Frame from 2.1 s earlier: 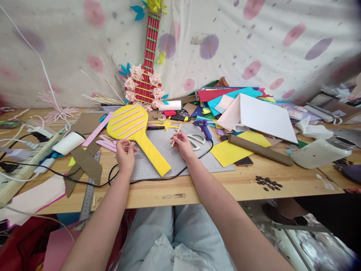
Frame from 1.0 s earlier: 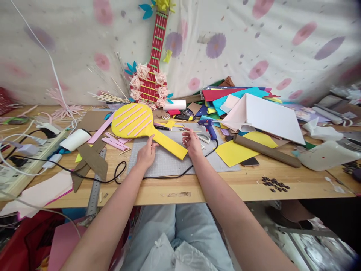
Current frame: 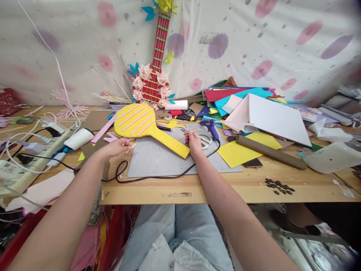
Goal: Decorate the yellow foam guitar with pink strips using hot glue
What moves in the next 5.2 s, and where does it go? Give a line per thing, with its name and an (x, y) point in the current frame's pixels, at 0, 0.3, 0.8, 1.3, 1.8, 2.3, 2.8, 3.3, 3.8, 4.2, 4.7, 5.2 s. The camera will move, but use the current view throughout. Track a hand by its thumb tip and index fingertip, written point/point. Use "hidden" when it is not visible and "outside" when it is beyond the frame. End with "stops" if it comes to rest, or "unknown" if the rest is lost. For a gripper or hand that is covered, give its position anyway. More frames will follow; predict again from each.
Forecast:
yellow foam guitar: (143, 126) (143, 126) (143, 126) (143, 126) (143, 126) (143, 126) (143, 126) (143, 126) (135, 130) (129, 128) (132, 128) (132, 129)
thin pink strip: (186, 131) (186, 132) (186, 131) (186, 133) (188, 135) (183, 139) (186, 132) stops
thin pink strip: (130, 141) (135, 150) (139, 152) stops
thin pink strip: hidden hidden hidden hidden hidden (118, 134) (164, 145) (168, 129) (141, 119) hidden hidden hidden
left hand: (132, 149)/(130, 150) (135, 152)/(135, 150) (139, 153)/(136, 150) (123, 139)/(122, 139) (117, 139)/(117, 137) (117, 135)/(116, 137) (168, 140)/(164, 141) (164, 133)/(167, 132) (146, 122)/(144, 117) (150, 130)/(149, 126) (151, 135)/(150, 130) (152, 134)/(151, 129)
right hand: (189, 129)/(185, 135) (188, 128)/(184, 135) (188, 128)/(185, 134) (190, 127)/(185, 132) (189, 128)/(185, 134) (180, 129)/(183, 129) (161, 131)/(163, 131) (179, 126)/(178, 128) (161, 150)/(162, 139) (163, 145)/(164, 133) (177, 132)/(179, 130) (176, 134)/(177, 131)

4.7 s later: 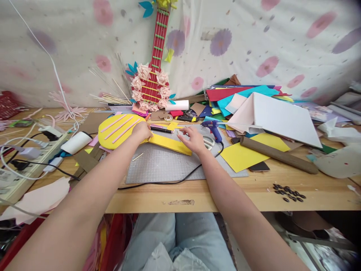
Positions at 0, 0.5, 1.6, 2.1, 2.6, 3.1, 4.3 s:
white-handled scissors: (206, 141) (206, 141) (206, 141) (206, 141) (206, 141) (206, 141) (198, 140)
thin pink strip: hidden hidden (164, 134) (156, 135) (155, 136) (157, 132) (157, 137)
left hand: (151, 137)/(150, 132) (152, 137)/(150, 131) (140, 121)/(139, 122) (131, 121)/(129, 121) (140, 127)/(140, 127) (157, 135)/(155, 132) (158, 138)/(157, 139)
right hand: (178, 135)/(180, 132) (177, 137)/(177, 133) (166, 121)/(169, 124) (155, 126)/(160, 129) (154, 128)/(159, 130) (153, 126)/(158, 130) (201, 143)/(204, 141)

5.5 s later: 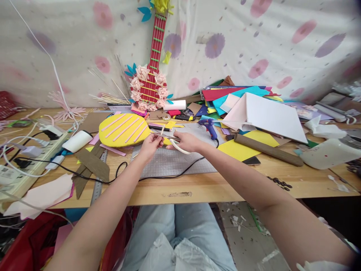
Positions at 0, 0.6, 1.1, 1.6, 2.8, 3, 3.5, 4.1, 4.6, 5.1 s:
left hand: (164, 136)/(162, 138) (164, 138)/(161, 137) (162, 137)/(161, 139) (162, 139)/(163, 138) (161, 139)/(164, 141) (161, 138)/(165, 140) (161, 139)/(164, 143) (161, 139)/(164, 143) (163, 139)/(165, 145) (164, 138)/(165, 141)

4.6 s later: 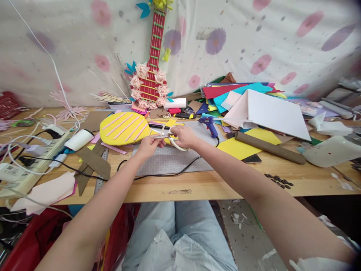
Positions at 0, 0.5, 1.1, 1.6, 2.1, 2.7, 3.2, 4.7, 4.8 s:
white-handled scissors: (170, 137) (171, 137) (171, 138) (171, 137) (183, 132) (197, 130) stops
left hand: (163, 138)/(165, 143) (163, 137)/(165, 139) (165, 138)/(165, 144) (165, 137)/(167, 142) (161, 135)/(162, 139) (161, 137)/(161, 142) (159, 136)/(159, 140) (157, 130)/(158, 136) (157, 131)/(158, 136)
right hand: (170, 140)/(172, 136) (170, 139)/(173, 137) (170, 142)/(175, 138) (171, 140)/(174, 136) (180, 132)/(184, 128) (170, 130)/(169, 128) (163, 136)/(169, 138) (159, 126)/(163, 130) (159, 126)/(163, 130)

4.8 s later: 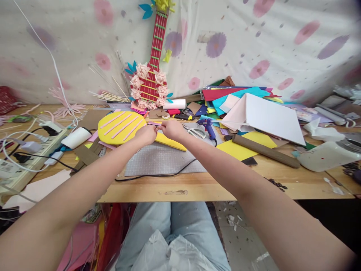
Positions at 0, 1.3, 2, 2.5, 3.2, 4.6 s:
white-handled scissors: (195, 131) (189, 132) (166, 142) (163, 143) (166, 140) (162, 146)
thin pink strip: (158, 128) (151, 142) (146, 142) (145, 142) (147, 144) (146, 149)
left hand: (156, 131)/(156, 136) (156, 140)/(154, 144) (154, 141)/(151, 142) (154, 141)/(151, 142) (152, 143)/(151, 144) (153, 143)/(153, 147)
right hand: (158, 127)/(161, 130) (189, 134)/(190, 132) (163, 149)/(169, 141) (160, 151)/(168, 143) (161, 146)/(169, 143) (159, 153)/(166, 145)

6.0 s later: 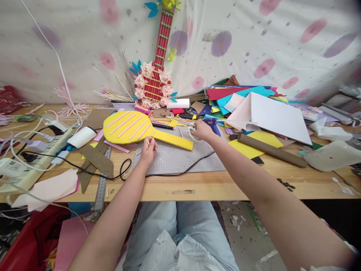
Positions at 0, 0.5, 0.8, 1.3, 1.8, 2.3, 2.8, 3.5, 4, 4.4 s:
white-handled scissors: (191, 129) (199, 130) stops
thin pink strip: (152, 142) (157, 135) (157, 134) (158, 133) (159, 134) (159, 135) (159, 135) (159, 135) (159, 135) hidden
short pink strip: hidden hidden hidden (132, 122) (134, 123) (142, 126) (162, 130) (165, 135) (163, 133) (162, 142)
left hand: (154, 139)/(153, 142) (159, 133)/(160, 133) (160, 135)/(162, 135) (138, 123)/(140, 124) (142, 124)/(142, 124) (145, 125)/(143, 125) (167, 127)/(164, 128) (144, 123)/(141, 120) (153, 129)/(153, 128) (165, 138)/(166, 140)
right hand: (189, 132)/(193, 128) (173, 132)/(174, 123) (157, 140)/(154, 125) (156, 138)/(157, 124) (157, 138)/(157, 124) (159, 134)/(160, 120) (161, 134)/(163, 119) (164, 140)/(165, 127) (162, 138)/(165, 123) (183, 134)/(183, 128)

